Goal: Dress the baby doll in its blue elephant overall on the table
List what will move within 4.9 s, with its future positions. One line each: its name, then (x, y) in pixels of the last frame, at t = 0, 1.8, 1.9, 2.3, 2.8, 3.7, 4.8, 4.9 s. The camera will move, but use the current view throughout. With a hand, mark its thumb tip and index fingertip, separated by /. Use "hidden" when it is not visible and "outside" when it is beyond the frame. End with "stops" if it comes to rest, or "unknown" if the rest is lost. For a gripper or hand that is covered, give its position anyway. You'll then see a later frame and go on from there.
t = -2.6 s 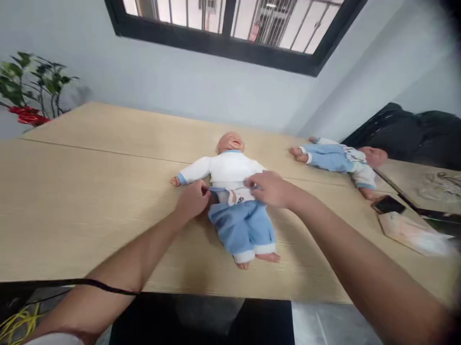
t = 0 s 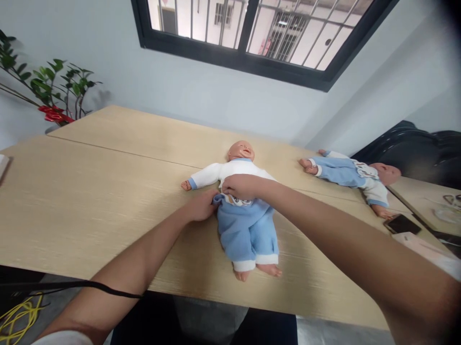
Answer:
baby doll in white shirt: (239, 171) (264, 179) (263, 179) (260, 183) (262, 184) (263, 182) (288, 200) (291, 202)
blue elephant overall: (246, 226) (246, 220) (245, 220) (238, 225) (237, 228) (238, 230) (259, 235) (259, 236)
left hand: (219, 201)/(220, 199) (227, 183)/(225, 179) (227, 184)/(224, 180) (228, 188)/(223, 183) (229, 189)/(228, 183) (233, 193)/(232, 186) (238, 217)/(242, 202) (237, 211)/(236, 205)
right hand: (227, 187)/(228, 189) (272, 200)/(272, 196) (271, 200)/(269, 196) (274, 204)/(269, 201) (271, 200)/(270, 205) (266, 210)/(264, 205) (267, 258)/(273, 226) (270, 264)/(270, 229)

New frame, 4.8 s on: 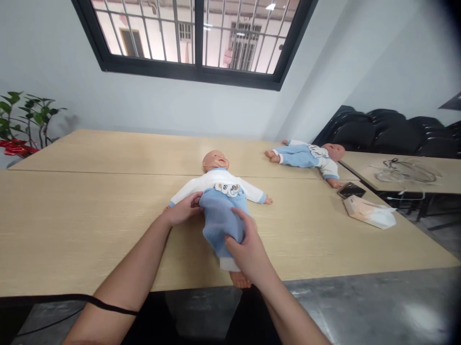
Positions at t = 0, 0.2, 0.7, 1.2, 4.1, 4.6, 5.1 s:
baby doll in white shirt: (218, 180) (218, 180) (224, 184) (225, 184) (237, 184) (237, 186) (228, 193)
blue elephant overall: (224, 219) (225, 220) (230, 221) (232, 226) (251, 247) (244, 244) (225, 241)
right hand: (229, 235)/(233, 209) (231, 239)/(230, 212) (221, 258)/(218, 227) (213, 261)/(213, 230) (211, 199)/(222, 206) unknown

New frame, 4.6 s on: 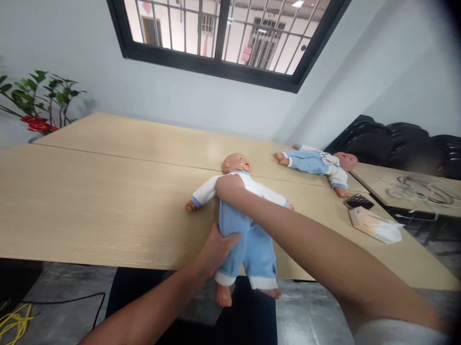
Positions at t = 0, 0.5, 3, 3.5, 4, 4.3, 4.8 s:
baby doll in white shirt: (243, 183) (234, 188) (233, 181) stops
blue elephant overall: (246, 238) (228, 233) (225, 217) (233, 220) (230, 220) (230, 219) (227, 226)
left hand: (242, 233)/(233, 221) (213, 223)/(213, 221) (240, 228)/(244, 223) (246, 253)/(251, 263) (249, 245)/(253, 252) (251, 247)/(255, 254) (208, 193)/(212, 187)

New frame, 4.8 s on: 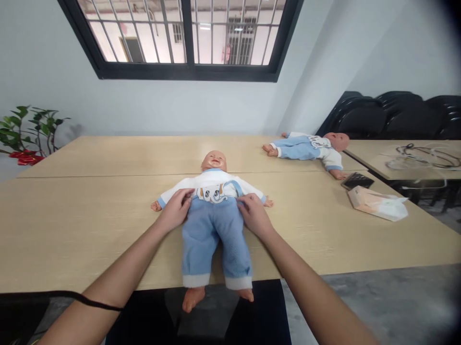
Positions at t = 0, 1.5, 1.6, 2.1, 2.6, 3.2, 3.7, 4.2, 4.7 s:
blue elephant overall: (215, 230) (216, 218) (216, 216) (219, 217) (222, 216) (218, 219) (218, 221) (216, 220) (215, 224)
left hand: (190, 199)/(195, 192) (195, 202)/(192, 204) (197, 197)/(194, 198) (207, 202)/(206, 196) (203, 195)/(201, 193) (194, 188)/(196, 185) (197, 188)/(195, 188) (189, 186)/(192, 183) (194, 189)/(194, 188)
right hand: (240, 204)/(237, 201) (238, 189)/(240, 179) (237, 190)/(239, 178) (237, 190)/(235, 185) (236, 190)/(234, 187) (237, 192)/(235, 191) (237, 192)/(235, 190) (226, 181)/(225, 177) (195, 172)/(193, 172)

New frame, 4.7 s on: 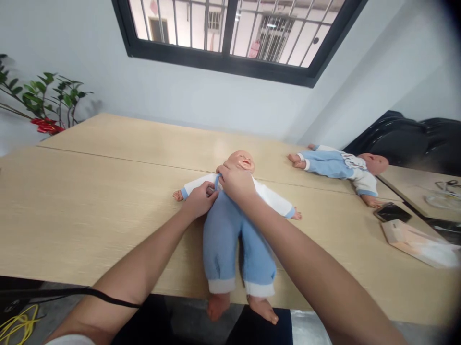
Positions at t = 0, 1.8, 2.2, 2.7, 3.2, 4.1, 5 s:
blue elephant overall: (236, 235) hidden (236, 231) (232, 229) (228, 227) stops
right hand: (223, 175)/(219, 173) (180, 186)/(176, 180) (205, 172)/(201, 162) (211, 175)/(209, 178) (211, 177)/(210, 182) (210, 172)/(218, 179) (204, 177)/(213, 179)

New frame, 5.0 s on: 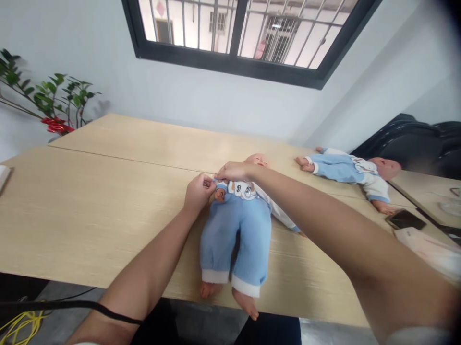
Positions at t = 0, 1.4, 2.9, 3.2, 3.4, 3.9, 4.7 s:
baby doll in white shirt: (246, 188) (243, 187) (243, 190) (238, 192) (237, 193) (241, 197) (235, 199)
blue elephant overall: (237, 232) (235, 231) hidden (235, 245) (234, 245) (233, 250) (231, 245)
left hand: (214, 183)/(212, 183) (218, 187)/(210, 191) (198, 203)/(204, 194) (195, 208)/(201, 198) (191, 214)/(194, 201) (188, 215)/(184, 208) (264, 193)/(264, 195)

